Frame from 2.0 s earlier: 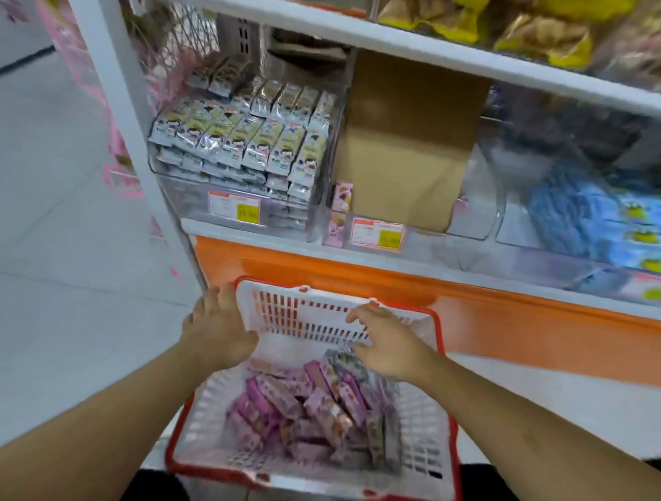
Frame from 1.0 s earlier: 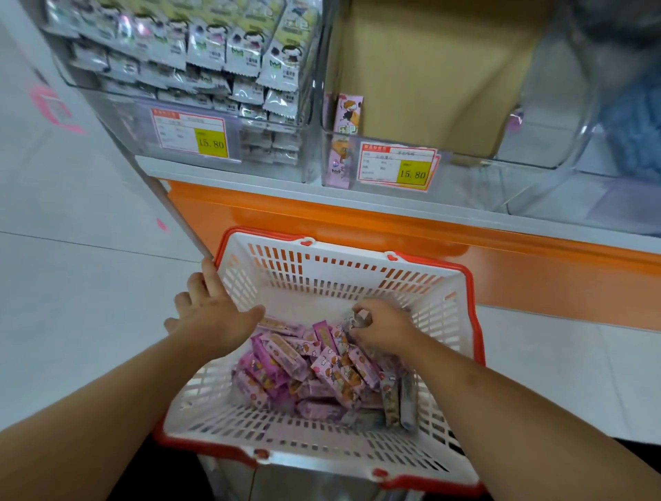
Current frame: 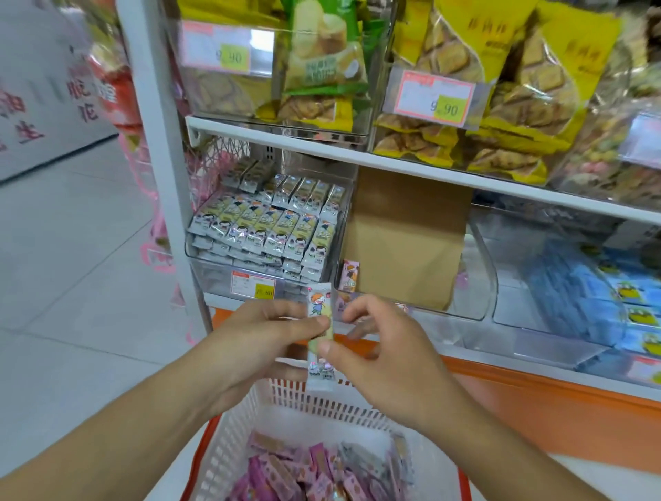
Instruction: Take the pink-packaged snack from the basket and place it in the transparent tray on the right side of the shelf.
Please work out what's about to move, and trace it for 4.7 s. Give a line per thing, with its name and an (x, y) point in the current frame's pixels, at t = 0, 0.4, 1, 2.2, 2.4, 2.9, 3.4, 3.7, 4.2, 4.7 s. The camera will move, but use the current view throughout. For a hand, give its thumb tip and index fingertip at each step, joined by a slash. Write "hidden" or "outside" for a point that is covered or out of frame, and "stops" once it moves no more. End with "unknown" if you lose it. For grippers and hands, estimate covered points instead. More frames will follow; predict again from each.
white and green snack packet: (321, 337) (306, 319) (270, 180) stops
white and green snack packet: (401, 455) (401, 455) (401, 455) (401, 455) (401, 455) (382, 428) (366, 404) (354, 356) (330, 344) (280, 212)
left hand: (334, 322)/(321, 326) (309, 291)/(311, 309) (229, 275)/(176, 232) (320, 374)/(302, 337) (285, 394)/(252, 355) (280, 414)/(241, 366) (288, 395)/(271, 369) (343, 342)/(341, 351) (331, 302)/(332, 323) (225, 271)/(187, 253)
right hand: (321, 342)/(342, 324) (297, 350)/(305, 271) (257, 186)/(277, 168) (346, 370)/(344, 353) (378, 431)/(374, 410) (394, 490)/(393, 461) (378, 410)/(360, 394) (365, 381)/(354, 344) (327, 373)/(329, 294) (265, 222)/(289, 189)

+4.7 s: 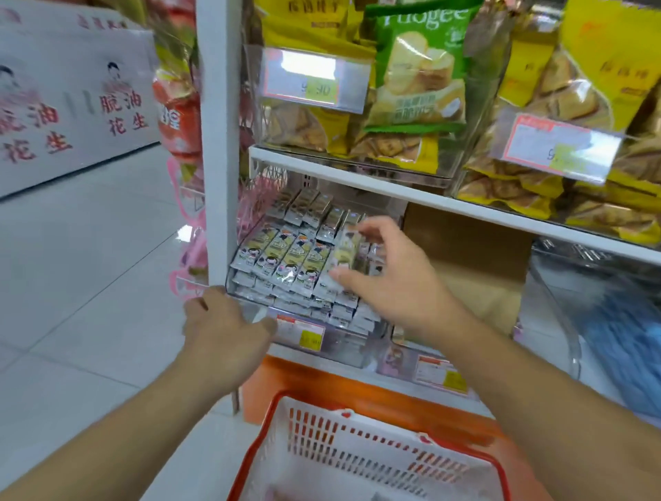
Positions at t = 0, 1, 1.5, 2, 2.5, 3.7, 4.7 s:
white and green snack packet: (344, 256) (335, 215) stops
white and green snack packet: outside outside outside outside outside (402, 500) (441, 396)
left hand: (273, 317)/(228, 291) (268, 370)/(240, 357) outside outside/(407, 486) outside outside (480, 393)/(456, 402)
right hand: (329, 268)/(353, 231) (387, 265)/(387, 242) outside/(506, 480) outside/(519, 485) outside/(520, 482) outside/(517, 481) (472, 365)/(482, 326)

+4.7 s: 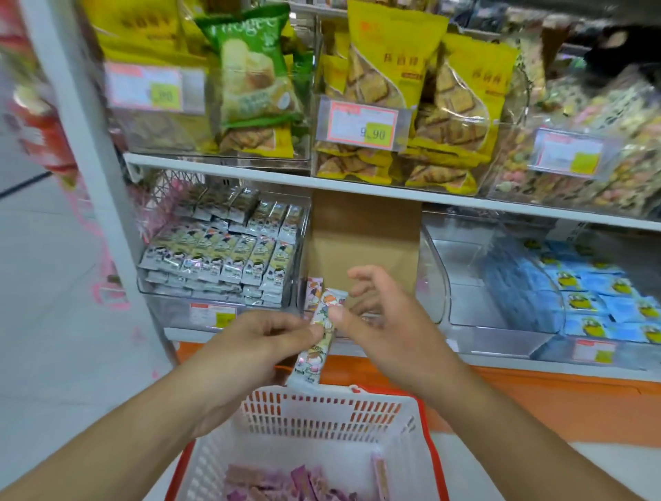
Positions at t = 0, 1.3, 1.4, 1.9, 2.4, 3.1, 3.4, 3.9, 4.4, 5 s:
white and green snack packet: (317, 340) (262, 206) stops
white and green snack packet: outside outside outside outside outside outside (370, 448) (315, 356) (300, 336) (277, 227)
left hand: (328, 328)/(326, 342) (163, 286)/(143, 270) (165, 286)/(142, 268) (249, 322)/(247, 317) (342, 469)/(327, 462) outside (373, 455)/(357, 439) (315, 327)/(300, 352) (302, 302)/(296, 329) (186, 296)/(153, 299)
right hand: (329, 309)/(342, 278) (251, 212)/(261, 197) (249, 212)/(262, 195) (297, 290)/(291, 270) (405, 459)/(420, 401) (405, 454)/(427, 402) (399, 465)/(425, 403) (366, 366)/(368, 346) (291, 370)/(287, 294) (261, 232)/(279, 204)

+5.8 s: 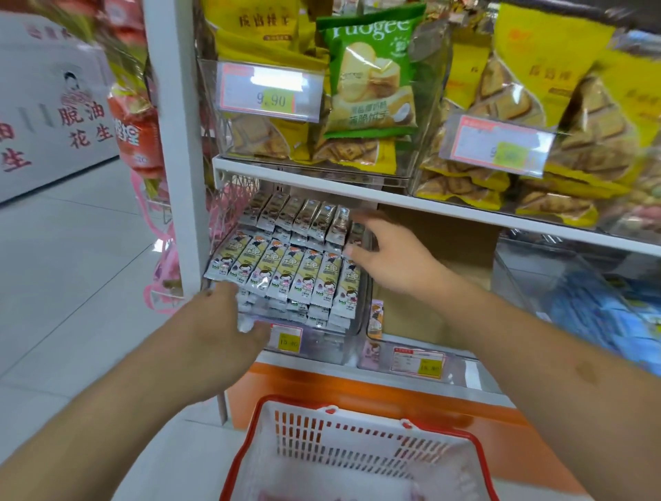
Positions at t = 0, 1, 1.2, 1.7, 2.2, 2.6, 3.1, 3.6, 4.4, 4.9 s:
white and green snack packet: outside outside outside outside (450, 450) (421, 373) (389, 356) (365, 251) (354, 231) (358, 228)
left hand: (271, 314)/(244, 289) outside outside outside (414, 452)/(430, 423) (409, 356)/(384, 345) (395, 347)/(389, 325) (277, 311)/(231, 292) (256, 321)/(209, 279) (280, 327)/(239, 276)
right hand: (345, 244)/(353, 215) outside/(501, 464) outside/(499, 466) outside/(500, 464) (476, 467)/(451, 422) (430, 385)/(436, 376) (374, 400)/(380, 300) (344, 264)/(364, 229) (348, 238)/(356, 202) (365, 249)/(367, 204)

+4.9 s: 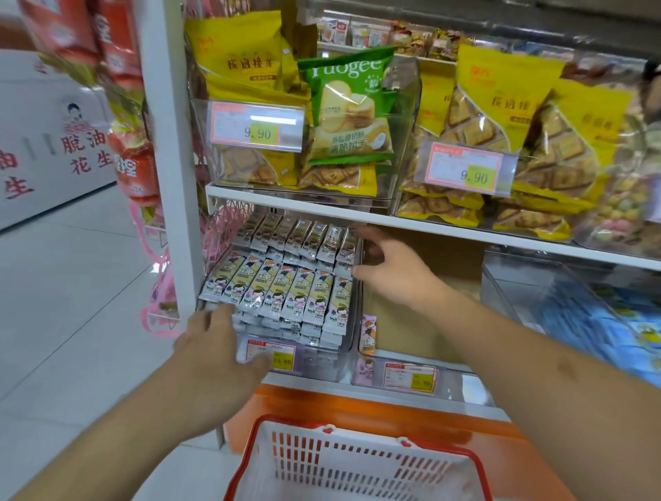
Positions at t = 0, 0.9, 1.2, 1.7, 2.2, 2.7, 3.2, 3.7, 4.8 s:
white and green snack packet: outside outside outside outside (379, 419) (353, 405) (297, 341) (223, 268) (222, 267)
left hand: (272, 345)/(233, 297) outside/(287, 471) outside/(287, 480) outside (383, 431)/(371, 414) (366, 404)/(354, 389) (296, 336)/(286, 337) (178, 301)/(199, 312) (269, 484)/(231, 454)
right hand: (354, 266)/(356, 224) outside outside (408, 485)/(411, 490) (424, 407)/(406, 395) (350, 468)/(375, 355) (281, 388)/(294, 312) (209, 283)/(232, 247) outside

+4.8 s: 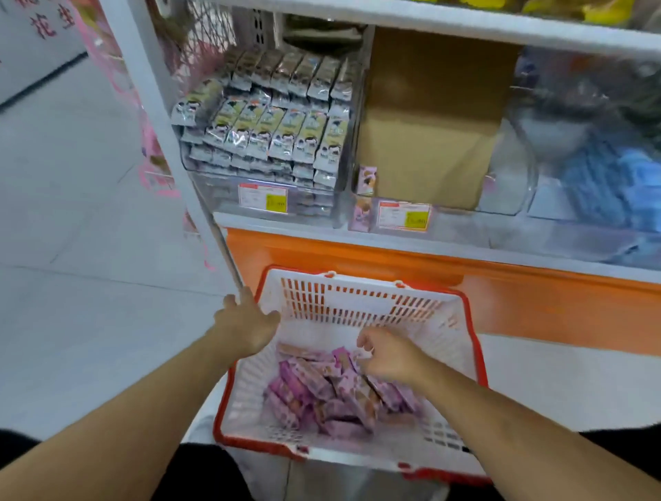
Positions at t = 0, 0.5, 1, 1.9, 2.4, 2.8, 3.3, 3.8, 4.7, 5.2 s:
pink snack packet: (397, 419) (392, 364) (385, 287) (387, 167) (378, 171) (386, 159) (383, 166) stops
pink snack packet: (365, 196) (365, 196) (365, 196) (365, 196) (357, 184) (364, 163) stops
left hand: (276, 308)/(242, 289) (294, 317)/(239, 300) (346, 268)/(343, 279) (382, 212)/(384, 163) (379, 220)/(387, 167) (382, 221)/(385, 167) (378, 222)/(381, 168) (373, 223)/(378, 165) (290, 330)/(246, 293) (296, 328)/(245, 292)
right hand: (361, 364)/(359, 349) (364, 392)/(366, 381) (384, 294)/(372, 268) (378, 184)/(388, 168) (371, 199)/(380, 192) (367, 173)/(380, 160) (374, 178)/(391, 171) (377, 182)/(393, 185) (359, 388)/(348, 363) (373, 406)/(366, 385)

